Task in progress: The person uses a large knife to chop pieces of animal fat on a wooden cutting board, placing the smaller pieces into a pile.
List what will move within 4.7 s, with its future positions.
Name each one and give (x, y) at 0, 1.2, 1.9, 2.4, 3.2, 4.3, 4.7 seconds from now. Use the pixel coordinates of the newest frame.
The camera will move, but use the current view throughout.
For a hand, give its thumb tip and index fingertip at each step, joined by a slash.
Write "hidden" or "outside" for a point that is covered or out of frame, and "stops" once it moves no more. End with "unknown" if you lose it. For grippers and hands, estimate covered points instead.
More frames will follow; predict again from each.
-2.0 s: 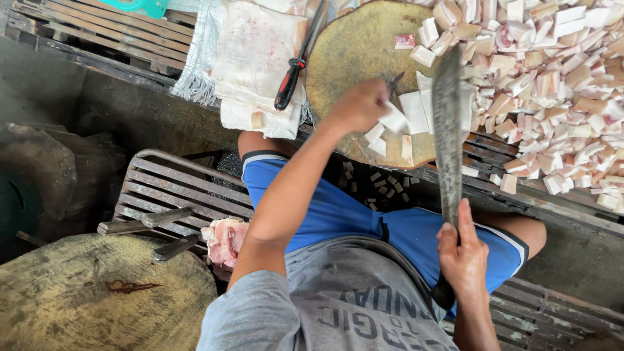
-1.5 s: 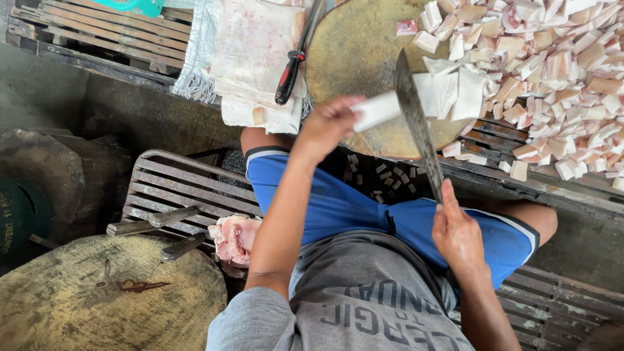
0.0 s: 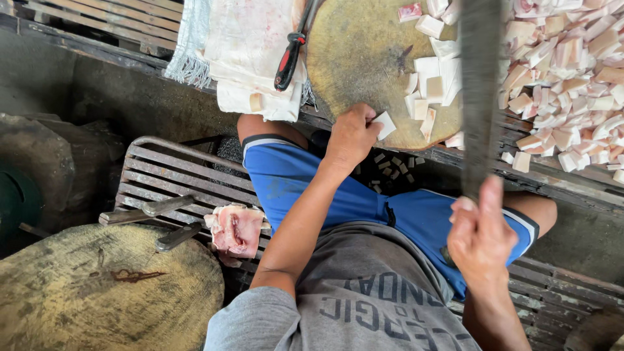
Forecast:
large machete knife: (480, 122) (503, 126) (434, 127) (404, 135) (439, 114) (495, 133) (476, 127)
white fat strip: (382, 125) (395, 125) hidden hidden hidden hidden hidden
white fat strip: (427, 74) (441, 88) (390, 119) (385, 123) (376, 128) (391, 125) (391, 125)
small white fat piece: (430, 26) (430, 26) (430, 26) (430, 26) hidden (437, 26) (395, 91)
left hand: (379, 123)/(370, 118) (436, 59)/(439, 56) (376, 118)/(377, 109) (370, 122)/(368, 119) (370, 120)/(366, 122) (439, 52)/(441, 45) (384, 87)/(387, 84)
right hand: (466, 208)/(493, 180) (485, 188)/(512, 156) (444, 188)/(454, 158) (429, 198)/(434, 169) (453, 201)/(468, 173) (483, 192)/(507, 159) (466, 200)/(488, 169)

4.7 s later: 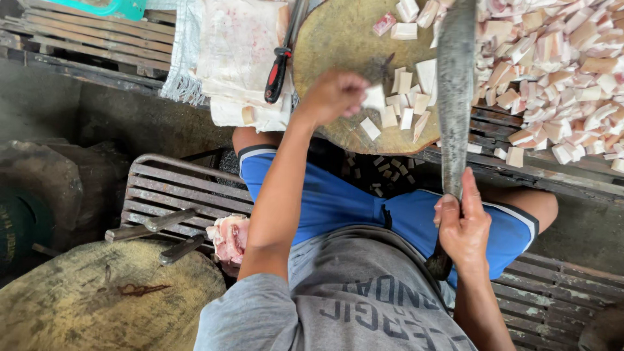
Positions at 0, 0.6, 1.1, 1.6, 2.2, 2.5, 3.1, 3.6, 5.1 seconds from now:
large machete knife: (454, 127) (412, 121) (457, 124) (491, 125) (392, 157) (423, 124) (387, 141) (379, 142) (444, 147)
small white fat piece: (373, 97) (343, 121) hidden hidden hidden hidden hidden hidden hidden
tapered fat strip: (427, 78) (427, 78) (427, 78) (440, 86) (335, 88) (369, 128) (368, 131) (361, 127) (372, 127)
wide white fat strip: (458, 80) (458, 80) (458, 80) (458, 80) (458, 80) (458, 80) (458, 80) (458, 80) (392, 28)
left hand: (363, 93)/(366, 91) (336, 124)/(327, 120) (399, 93)/(402, 88) (434, 74)/(435, 65) (321, 82)/(319, 71) (359, 126)/(358, 115) (351, 125)/(351, 121) (348, 127)/(345, 125) (388, 26)/(383, 16)
right hand: (450, 200)/(469, 168) (411, 200)/(431, 176) (453, 193)/(473, 159) (476, 192)/(501, 160) (418, 212)/(420, 182) (436, 183)/(444, 153) (412, 203)/(411, 172) (415, 201)/(418, 173) (451, 210)/(465, 181)

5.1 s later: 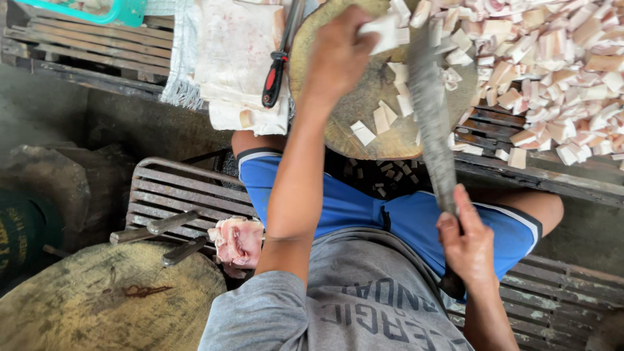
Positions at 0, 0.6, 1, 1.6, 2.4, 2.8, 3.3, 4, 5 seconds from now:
large machete knife: (437, 151) (421, 132) (477, 114) (446, 115) (383, 142) (376, 163) (457, 91) (272, 73) (412, 73)
wide white fat strip: (379, 34) (368, 133) (364, 136) (366, 135) (363, 134) (371, 130) hidden hidden hidden
large slab of pork fat: (235, 47) (235, 47) (235, 47) (235, 47) (235, 47) (235, 47) (235, 47) (250, 43) (280, 3)
left hand: (375, 32)/(370, 22) (360, 139)/(356, 128) (357, 152)/(344, 139) (362, 147)/(351, 141) (359, 160)/(353, 153) (341, 149)/(337, 145) (306, 85)/(303, 76) (213, 51)/(187, 36) outside
right hand: (445, 216)/(458, 186) (436, 188)/(442, 160) (434, 205)/(450, 181) (432, 207)/(448, 191) (410, 207)/(411, 176) (413, 221)/(411, 195) (457, 166)/(474, 133) (295, 123)/(293, 89) (401, 135)/(425, 99)

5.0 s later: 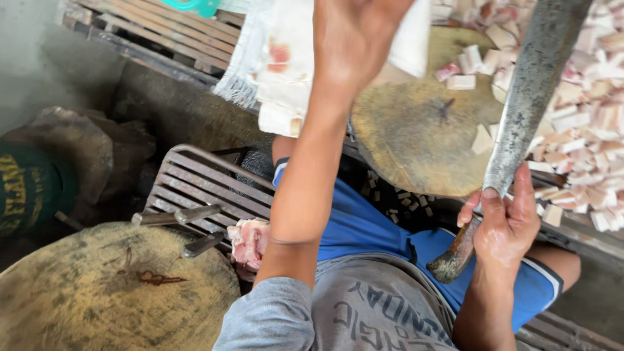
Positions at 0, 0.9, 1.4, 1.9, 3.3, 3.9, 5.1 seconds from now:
large machete knife: (517, 132) (486, 183) (480, 204) (532, 208) outside (534, 190) (578, 210)
large slab of pork fat: (402, 34) (449, 134) (455, 143) (446, 149) (448, 157) (489, 160) (491, 168)
fat slab with red stamp: hidden hidden hidden hidden hidden (394, 108) (422, 71)
left hand: outside (427, 178)/(391, 143) (433, 171)/(398, 134) (421, 190)/(395, 174) (406, 201)/(390, 188) (408, 102)/(398, 79) (480, 147)/(469, 132)
right hand: (488, 189)/(525, 159) (493, 252)/(519, 223) (494, 272)/(505, 243) (528, 290)/(556, 267) (518, 271)/(566, 258) (512, 253)/(543, 227) (541, 272)/(580, 247)

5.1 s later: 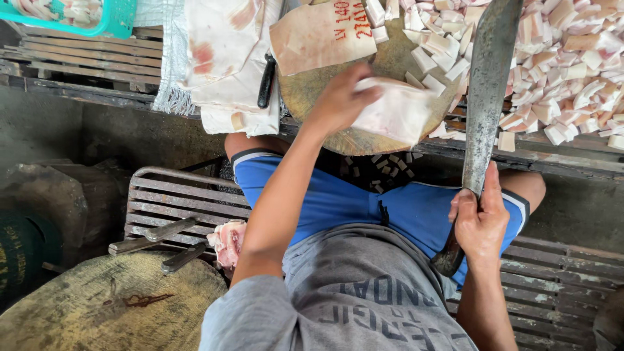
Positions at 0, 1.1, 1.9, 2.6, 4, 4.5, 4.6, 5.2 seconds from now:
large machete knife: (482, 127) (390, 129) (367, 137) (385, 133) (368, 132) (405, 127) (406, 129) (422, 121)
large slab of pork fat: (394, 110) (352, 124) (334, 128) (333, 138) (348, 120) hidden hidden hidden
left hand: (378, 93)/(369, 82) (337, 142)/(326, 119) (325, 150)/(310, 142) (325, 150)/(321, 137) (349, 130)/(338, 124) (346, 138)/(355, 127) (350, 135)/(352, 123) (326, 149)/(333, 136)
right hand: (467, 195)/(493, 161) (418, 192)/(418, 157) (394, 188)/(390, 159) (413, 189)/(412, 159) (393, 189)/(391, 156) (427, 187)/(429, 158) (427, 190)/(431, 159) (444, 196)/(453, 169)

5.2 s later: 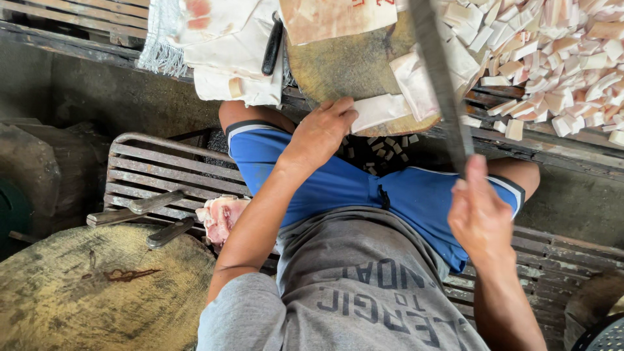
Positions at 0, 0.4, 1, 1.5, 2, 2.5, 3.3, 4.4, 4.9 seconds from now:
large machete knife: (450, 107) (425, 120) (419, 117) (403, 128) (391, 128) (412, 132) (510, 119) (477, 134) (459, 151)
pinkish fat strip: (412, 86) (412, 86) (412, 86) (412, 86) (412, 86) (412, 86) (409, 90) (402, 89) (388, 56)
left hand: (342, 131)/(352, 118) (346, 136)/(355, 121) (348, 134)/(358, 122) (350, 132)/(361, 118) (351, 131)/(361, 118) (358, 130)/(358, 119) (403, 72)/(409, 71) (403, 83)/(393, 68) (398, 37)/(386, 30)
right hand: (464, 187)/(480, 159) (447, 194)/(453, 161) (442, 187)/(446, 158) (430, 190)/(430, 159) (423, 184)/(422, 154) (422, 189)/(420, 162) (494, 183)/(522, 149) (472, 207)/(492, 177) (463, 220)/(478, 189)

